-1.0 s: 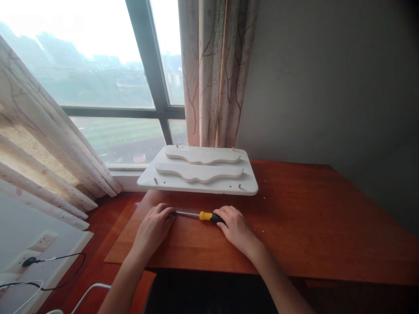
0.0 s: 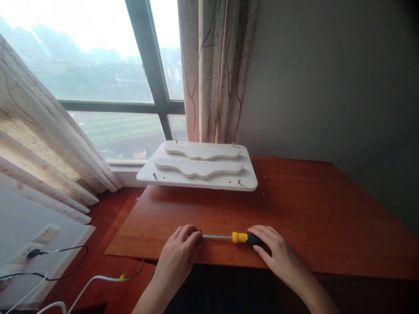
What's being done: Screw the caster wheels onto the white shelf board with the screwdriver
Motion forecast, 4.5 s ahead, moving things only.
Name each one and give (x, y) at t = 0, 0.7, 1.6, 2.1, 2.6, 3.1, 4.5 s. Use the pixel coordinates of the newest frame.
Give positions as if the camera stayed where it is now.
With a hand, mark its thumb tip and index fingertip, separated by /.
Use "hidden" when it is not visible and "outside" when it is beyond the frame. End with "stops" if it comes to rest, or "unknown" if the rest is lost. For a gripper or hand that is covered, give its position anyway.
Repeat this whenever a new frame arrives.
white shelf board with casters: (198, 167) (198, 167) (201, 167) (206, 170) (211, 173) (219, 179) (224, 184)
left hand: (196, 242)/(202, 237) (158, 187)/(154, 176) (157, 175)/(158, 175) (161, 180)/(162, 181) (165, 185)/(166, 186) (172, 194)/(172, 193) (177, 196)/(178, 195)
right hand: (257, 243)/(246, 232) (244, 185)/(242, 181) (240, 181)/(240, 186) (248, 186)/(248, 190) (255, 192)/(256, 195) (269, 202)/(267, 204) (272, 202)/(270, 202)

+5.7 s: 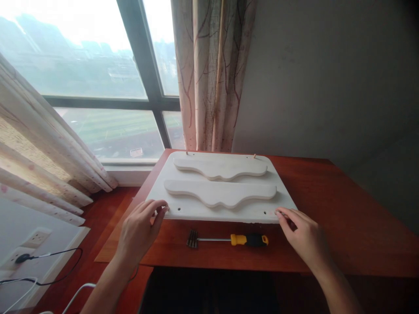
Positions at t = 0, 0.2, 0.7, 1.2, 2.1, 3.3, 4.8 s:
white scalloped rail: (221, 168) (221, 168) (221, 168) (221, 168) (219, 159) (221, 144) (221, 149)
left hand: (166, 208)/(166, 207) (165, 208)/(166, 208) (166, 208)/(165, 204) (170, 176)/(169, 174) (183, 159)/(183, 158) (190, 145)/(187, 144) (191, 151)/(187, 148)
right hand: (279, 215)/(276, 212) (280, 214)/(277, 212) (279, 214)/(276, 207) (273, 179)/(272, 176) (261, 167)/(259, 160) (254, 144)/(254, 145) (257, 152)/(256, 150)

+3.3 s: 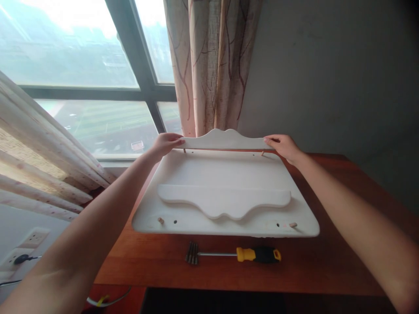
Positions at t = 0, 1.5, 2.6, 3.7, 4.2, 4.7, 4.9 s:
white scalloped rail: (224, 140) (224, 147) stops
left hand: (187, 141)/(184, 140) (189, 149)/(185, 144) (187, 149)/(184, 145) (187, 149)/(185, 146) (179, 153)/(180, 144) (171, 203)/(173, 190) (170, 198)/(171, 184)
right hand: (263, 139)/(262, 140) (266, 149)/(264, 146) (266, 151)/(263, 147) (265, 151)/(262, 147) (268, 162)/(265, 151) (281, 205)/(274, 191) (281, 200)/(275, 190)

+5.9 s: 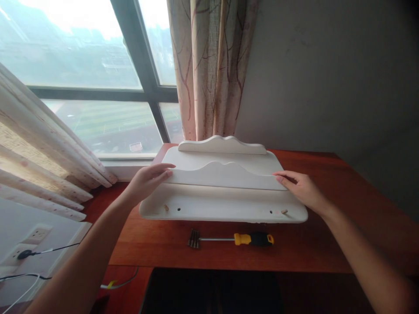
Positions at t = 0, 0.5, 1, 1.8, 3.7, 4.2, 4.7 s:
white scalloped rail: (223, 176) (224, 192) (225, 195) (226, 207) stops
left hand: (172, 173)/(174, 169) (172, 189)/(174, 185) (169, 194)/(172, 189) (165, 211)/(167, 199) unknown
right hand: (276, 177)/(272, 175) (282, 192)/(277, 192) (285, 196)/(278, 193) (294, 212)/(287, 205) (296, 192)/(292, 186) (293, 192)/(288, 184) (298, 194)/(294, 187)

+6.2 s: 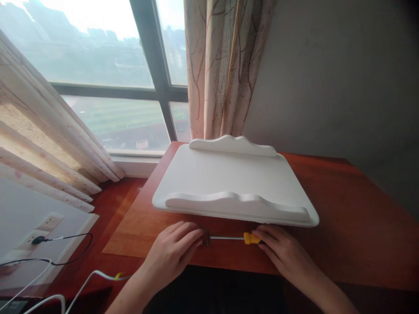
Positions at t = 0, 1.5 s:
left hand: (197, 240)/(204, 234) (166, 173)/(166, 172)
right hand: (263, 242)/(250, 234) (313, 189)/(311, 184)

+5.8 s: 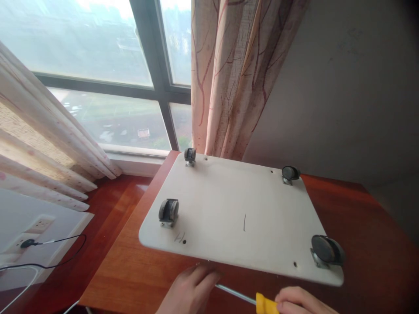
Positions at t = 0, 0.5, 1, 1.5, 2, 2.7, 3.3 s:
left hand: (203, 287)/(221, 279) (227, 279)/(245, 274) (278, 192)/(281, 189) (278, 169)/(279, 170) (278, 166)/(279, 169) (272, 169)/(278, 169) (272, 170)/(276, 171)

